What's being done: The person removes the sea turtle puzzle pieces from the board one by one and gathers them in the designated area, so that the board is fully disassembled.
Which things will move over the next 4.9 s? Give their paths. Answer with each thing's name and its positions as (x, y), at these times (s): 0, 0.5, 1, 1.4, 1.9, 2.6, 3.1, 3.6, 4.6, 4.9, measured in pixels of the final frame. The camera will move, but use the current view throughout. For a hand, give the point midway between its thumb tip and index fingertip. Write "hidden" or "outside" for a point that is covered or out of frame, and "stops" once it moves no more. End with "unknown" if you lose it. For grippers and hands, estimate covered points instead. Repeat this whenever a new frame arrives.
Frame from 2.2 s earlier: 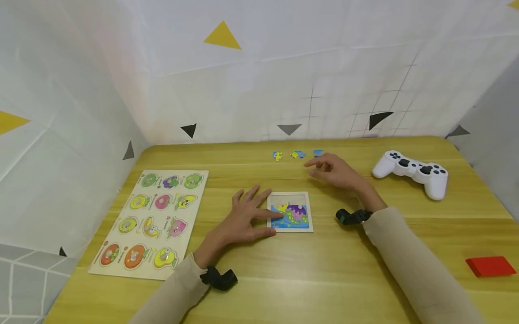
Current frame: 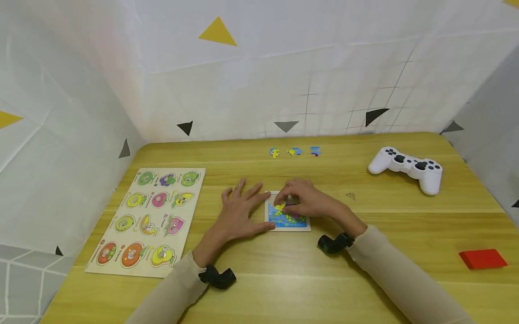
blue and yellow puzzle piece: (276, 210) (276, 210) (275, 210) (275, 210) (275, 209) (276, 205) (278, 198) (283, 187) (283, 171) (280, 169)
right hand: (285, 209) (285, 209) (281, 211) (280, 212) (280, 211) (281, 206) (283, 198) (289, 187) (289, 171) (286, 170)

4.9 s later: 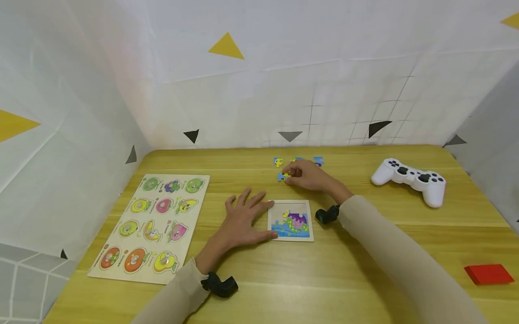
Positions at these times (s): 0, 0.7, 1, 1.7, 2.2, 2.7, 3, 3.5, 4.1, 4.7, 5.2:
right hand: (290, 178) (285, 175) (286, 175) (285, 175) (285, 173) (291, 178) (296, 184) (298, 198) (295, 206) (292, 216) (292, 218)

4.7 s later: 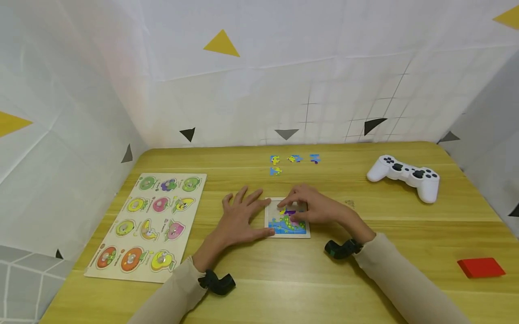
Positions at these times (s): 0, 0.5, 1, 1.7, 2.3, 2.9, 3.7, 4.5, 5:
green, yellow and purple puzzle piece: (287, 217) (287, 217) (287, 217) (288, 217) (288, 217) (288, 217) (289, 216) (287, 212) (288, 206)

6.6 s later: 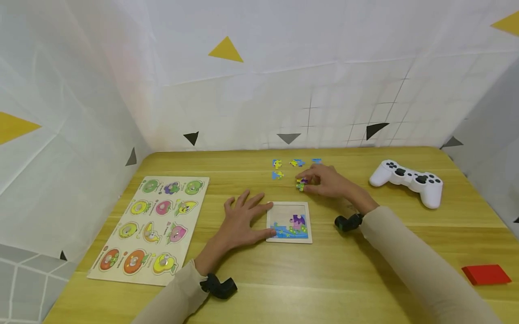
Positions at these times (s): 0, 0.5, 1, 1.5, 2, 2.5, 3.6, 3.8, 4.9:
right hand: (306, 184) (304, 180) (301, 178) (301, 177) (300, 176) (300, 176) (307, 185) (307, 189) (301, 221)

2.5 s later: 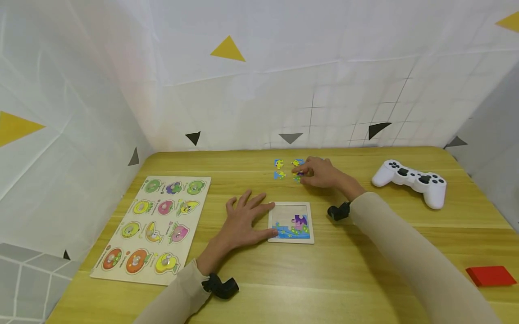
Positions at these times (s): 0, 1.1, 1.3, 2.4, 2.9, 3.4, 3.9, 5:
right hand: (302, 176) (309, 185) (309, 189) (303, 221) stops

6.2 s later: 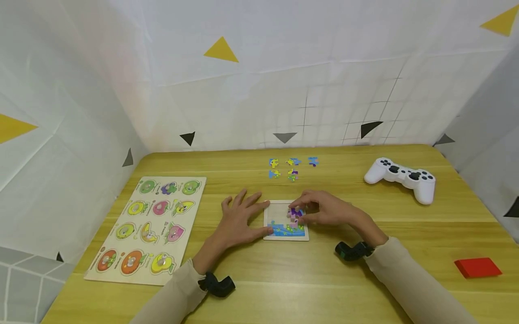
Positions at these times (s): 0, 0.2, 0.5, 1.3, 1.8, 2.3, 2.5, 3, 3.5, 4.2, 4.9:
purple and pink puzzle piece: (298, 212) (298, 210) (301, 205) (311, 190) (313, 184) (314, 178) (313, 176) stops
right hand: (299, 216) (300, 213) (304, 207) (316, 191) (317, 185) (317, 179) (317, 177) (316, 175) (317, 173) (290, 213) (283, 227)

